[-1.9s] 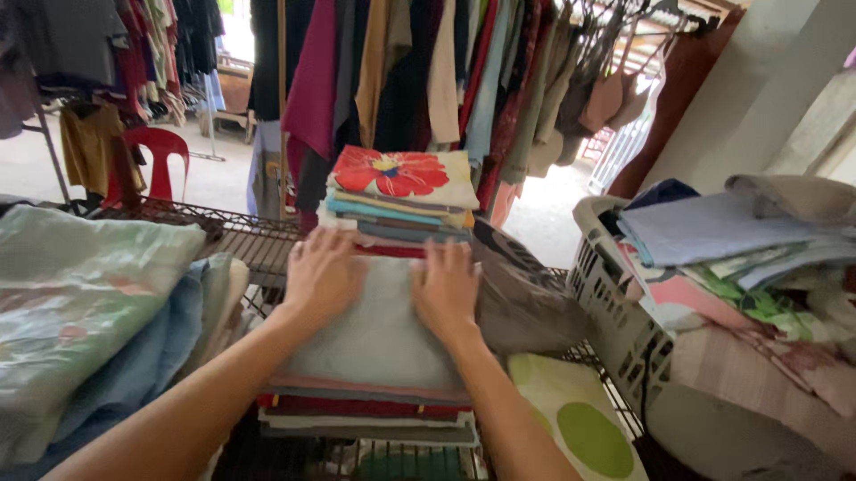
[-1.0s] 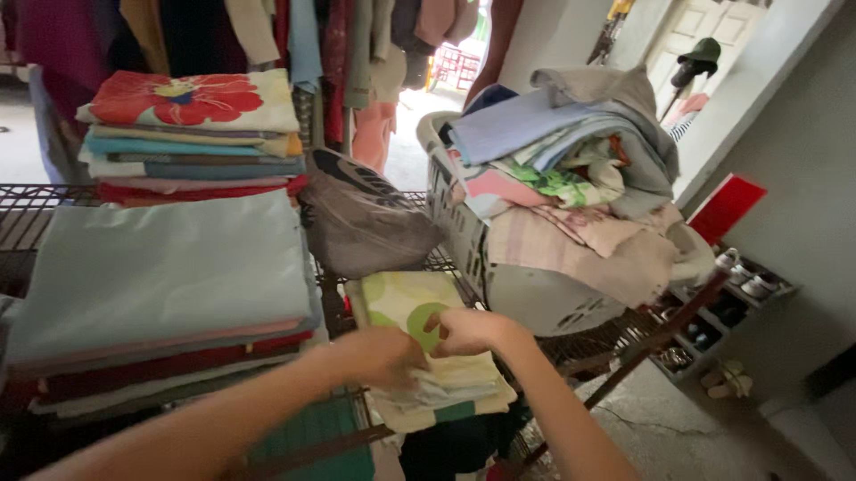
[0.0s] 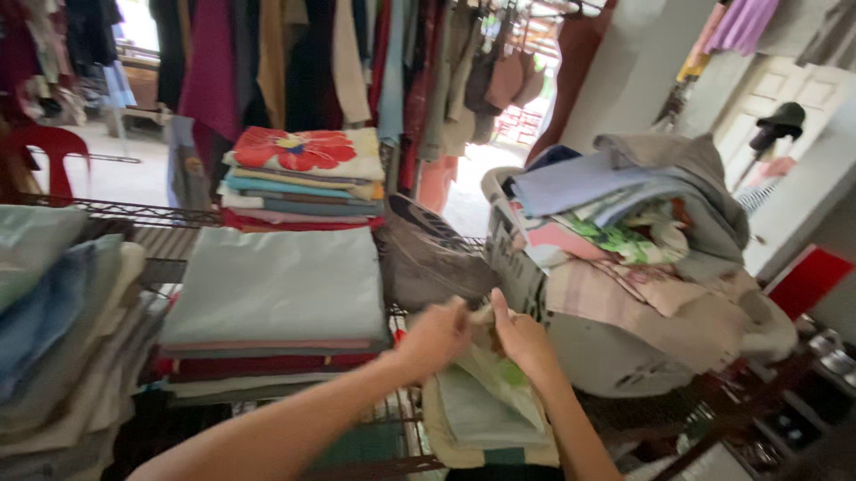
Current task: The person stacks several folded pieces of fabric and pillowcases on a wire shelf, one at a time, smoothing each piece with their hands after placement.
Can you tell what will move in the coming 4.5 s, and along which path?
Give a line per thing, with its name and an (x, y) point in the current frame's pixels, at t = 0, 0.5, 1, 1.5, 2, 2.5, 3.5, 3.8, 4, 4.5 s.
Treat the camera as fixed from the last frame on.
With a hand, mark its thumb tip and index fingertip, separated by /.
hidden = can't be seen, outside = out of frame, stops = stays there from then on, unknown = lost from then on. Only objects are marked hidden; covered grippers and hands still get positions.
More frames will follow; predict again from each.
white pillowcase with green and yellow circles: (498, 361) (498, 306) (368, 276) (306, 41) (260, 304) (257, 309) (254, 282) (287, 265) (289, 267) (274, 253)
left hand: (469, 328)/(459, 323) (448, 295)/(440, 279) (341, 158)/(399, 189) outside (205, 329)/(210, 308) (185, 388)/(211, 324) (195, 254)/(205, 265) (245, 220)/(229, 201) (232, 231)/(234, 215) (241, 251)/(245, 234)
right hand: (491, 300)/(500, 336) (515, 244)/(522, 240) (531, 57)/(513, 66) outside (343, 339)/(365, 313) (374, 378)/(386, 330) (371, 259)/(375, 264) (359, 199)/(374, 204) (357, 218)/(373, 215) (310, 305)/(284, 246)

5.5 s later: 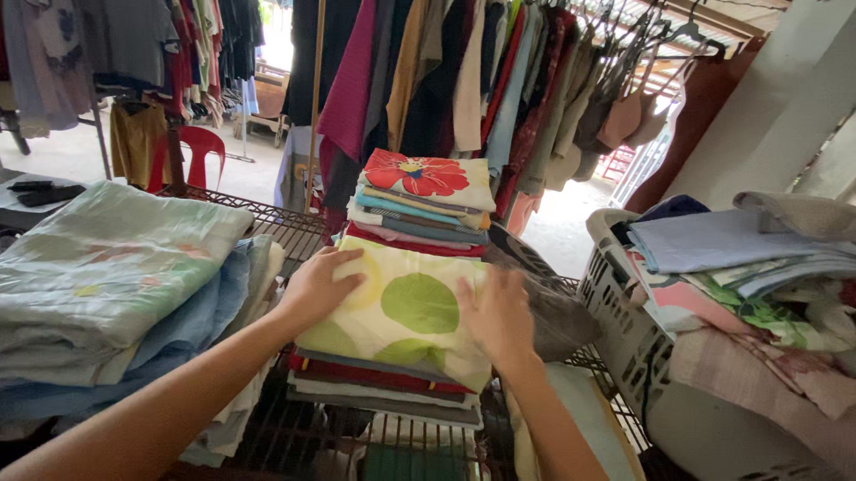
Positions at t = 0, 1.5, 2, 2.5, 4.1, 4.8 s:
white pillowcase with green and yellow circles: (399, 310) (387, 298) stops
pale green pillowcase with daisy: (578, 421) (578, 421) (575, 399) (596, 421) (404, 279) (394, 338)
left hand: (362, 279)/(358, 253) (401, 273)/(388, 242) (533, 394)/(528, 389) (584, 417)/(557, 411) (297, 300)/(335, 292) (344, 317)/(343, 304)
right hand: (450, 289)/(470, 275) (415, 270)/(429, 246) (534, 453)/(562, 450) (619, 390)/(610, 400) (495, 375)/(482, 352) (480, 360)/(497, 348)

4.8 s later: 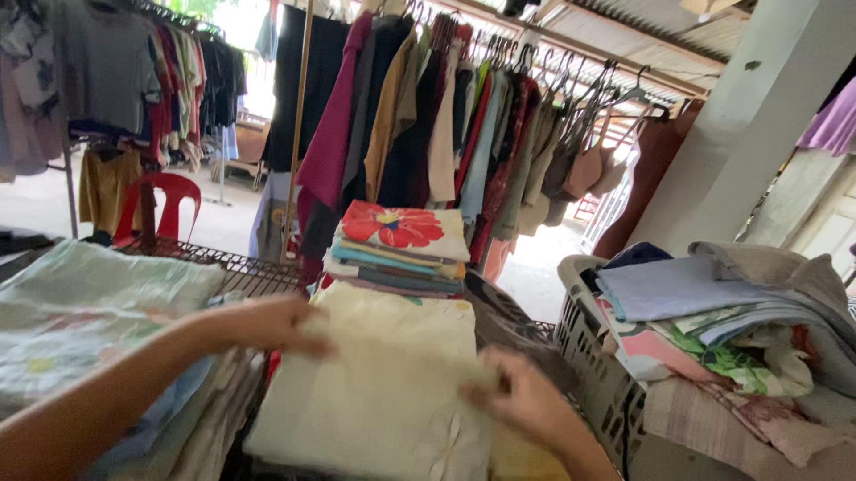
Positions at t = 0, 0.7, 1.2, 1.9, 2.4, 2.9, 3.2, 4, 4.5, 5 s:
pale green pillowcase with daisy: (374, 381) (389, 315) (387, 349) (389, 331) stops
yellow and cream ruffled pillowcase: (528, 457) (528, 457) (528, 457) (528, 457) (528, 457) (528, 457) outside outside (736, 460) (564, 301)
left hand: (325, 361)/(324, 347) (339, 279)/(345, 264) (323, 370)/(334, 335) (391, 331)/(379, 293) (396, 316)/(382, 289) (494, 376)/(500, 351) outside (601, 463)/(599, 454) (541, 326)/(497, 288) (478, 172)/(495, 186)
right hand: (459, 399)/(475, 386) (473, 282)/(491, 269) (458, 354)/(464, 342) (401, 310)/(414, 294) (405, 298)/(416, 287) (490, 369)/(498, 345) outside/(602, 468) (604, 425)/(588, 452) (637, 274)/(628, 266) (648, 97)/(612, 106)

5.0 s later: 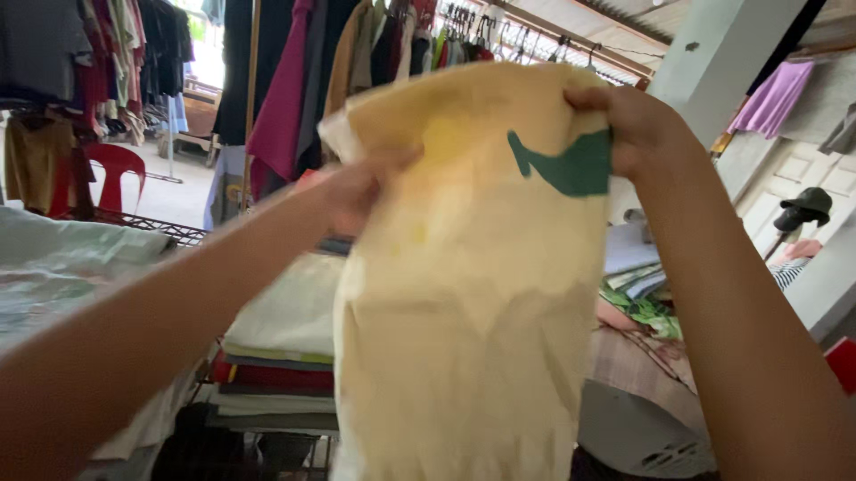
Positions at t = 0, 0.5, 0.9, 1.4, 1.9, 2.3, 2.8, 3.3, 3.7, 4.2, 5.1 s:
yellow and cream ruffled pillowcase: (468, 254) (382, 148) (334, 335) (335, 342) (331, 344) (336, 317) (338, 286) (338, 280) (350, 235) (332, 310) (326, 322)
left hand: (417, 150)/(436, 166) (283, 114)/(294, 117) (252, 334)/(249, 326) (223, 355)/(256, 311) (189, 399)/(190, 374) (236, 287)/(245, 293) (284, 240)/(279, 216) (296, 313)/(312, 252) (292, 220)/(324, 201) (242, 369)/(304, 326) (343, 305)/(335, 268)
right hand: (568, 83)/(540, 91) (496, 123)/(484, 115) (425, 368)/(402, 368) (432, 377)/(466, 334) (446, 434)/(437, 407) (452, 324)/(455, 329) (411, 257)/(422, 256) (365, 298)/(376, 252) (399, 205)/(393, 209) (392, 366)/(348, 327) (356, 294)/(384, 273)

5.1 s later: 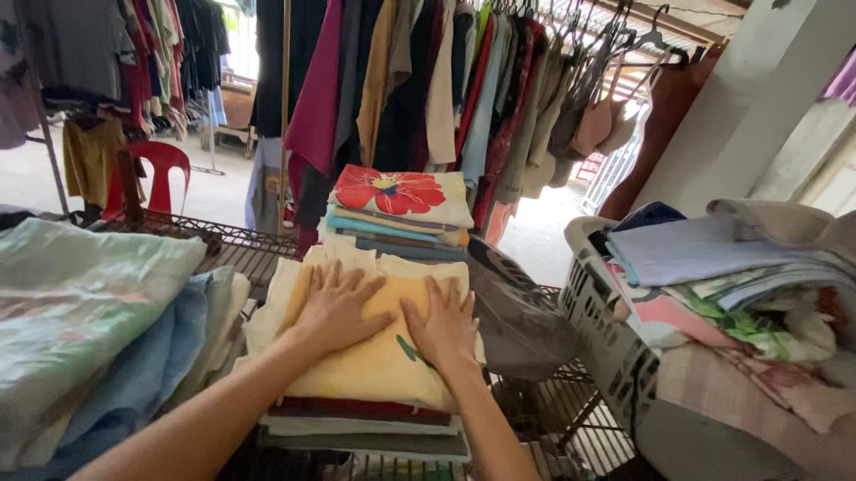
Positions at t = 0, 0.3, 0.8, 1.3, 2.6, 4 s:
yellow and cream ruffled pillowcase: (374, 334) (374, 334) (377, 335) (367, 331) (438, 367) (563, 406)
stack of folded grey, red and white fabrics: (364, 428) (364, 428) (366, 430) (350, 426) (418, 470) (534, 477)
left hand: (390, 318)/(379, 275) (352, 320)/(327, 270) (323, 314)/(295, 314) (288, 318)/(313, 320) (400, 353)/(419, 359) (585, 354)/(567, 322)
right hand: (404, 304)/(432, 278) (406, 311)/(435, 283) (431, 309)/(483, 295) (465, 337)/(435, 369) (542, 475)/(540, 390) (577, 328)/(580, 339)

